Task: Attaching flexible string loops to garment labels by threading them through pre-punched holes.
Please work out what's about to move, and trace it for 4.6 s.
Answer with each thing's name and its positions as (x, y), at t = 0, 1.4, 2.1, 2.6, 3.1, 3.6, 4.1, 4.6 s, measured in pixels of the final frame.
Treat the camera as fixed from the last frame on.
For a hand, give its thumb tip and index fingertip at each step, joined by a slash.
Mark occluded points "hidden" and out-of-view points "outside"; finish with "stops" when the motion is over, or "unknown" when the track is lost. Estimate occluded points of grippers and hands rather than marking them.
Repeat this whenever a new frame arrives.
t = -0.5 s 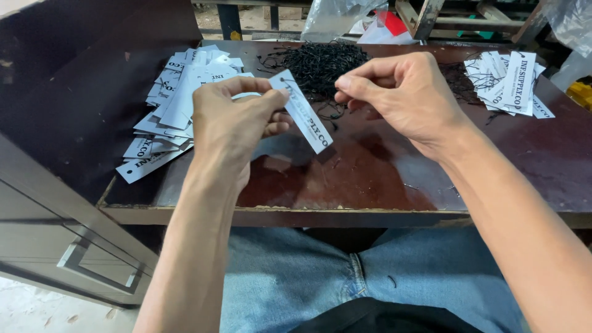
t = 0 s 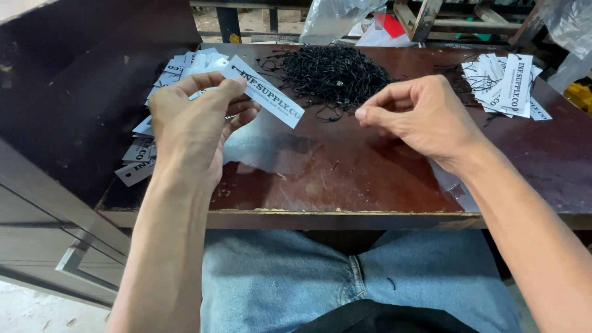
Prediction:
white printed garment label with black string: (263, 92) (526, 79) (517, 89) stops
black string loop: (328, 114) (328, 114) (328, 114) (328, 112) (350, 125) (376, 141) (406, 159) (380, 153)
left hand: (245, 82)/(233, 81) (290, 101)/(292, 104) (286, 114)/(294, 118) (293, 115)/(296, 111) (330, 98)/(339, 115) (353, 117)/(358, 113) (398, 165)/(409, 170) (362, 154)/(372, 155)
right hand: (357, 115)/(355, 115) (538, 91)/(542, 88) (361, 111)/(358, 106) (338, 112)/(335, 114) (324, 126)/(327, 124) (334, 89)/(328, 112) (349, 73)/(347, 63) (361, 106)/(363, 105)

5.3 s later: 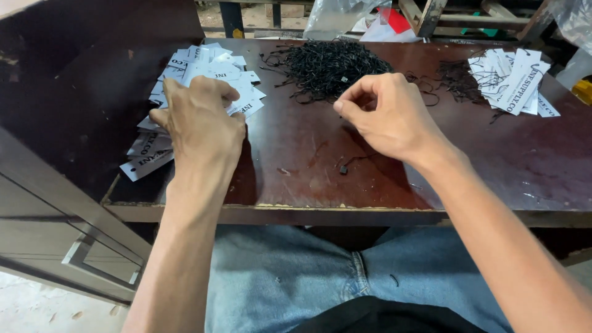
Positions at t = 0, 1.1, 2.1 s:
white printed garment label: hidden (303, 112) (318, 128)
left hand: (242, 121)/(233, 96) (312, 109)/(313, 85) (325, 118)/(328, 104)
right hand: (336, 104)/(339, 118) (339, 96)/(346, 73) (333, 101)/(342, 82)

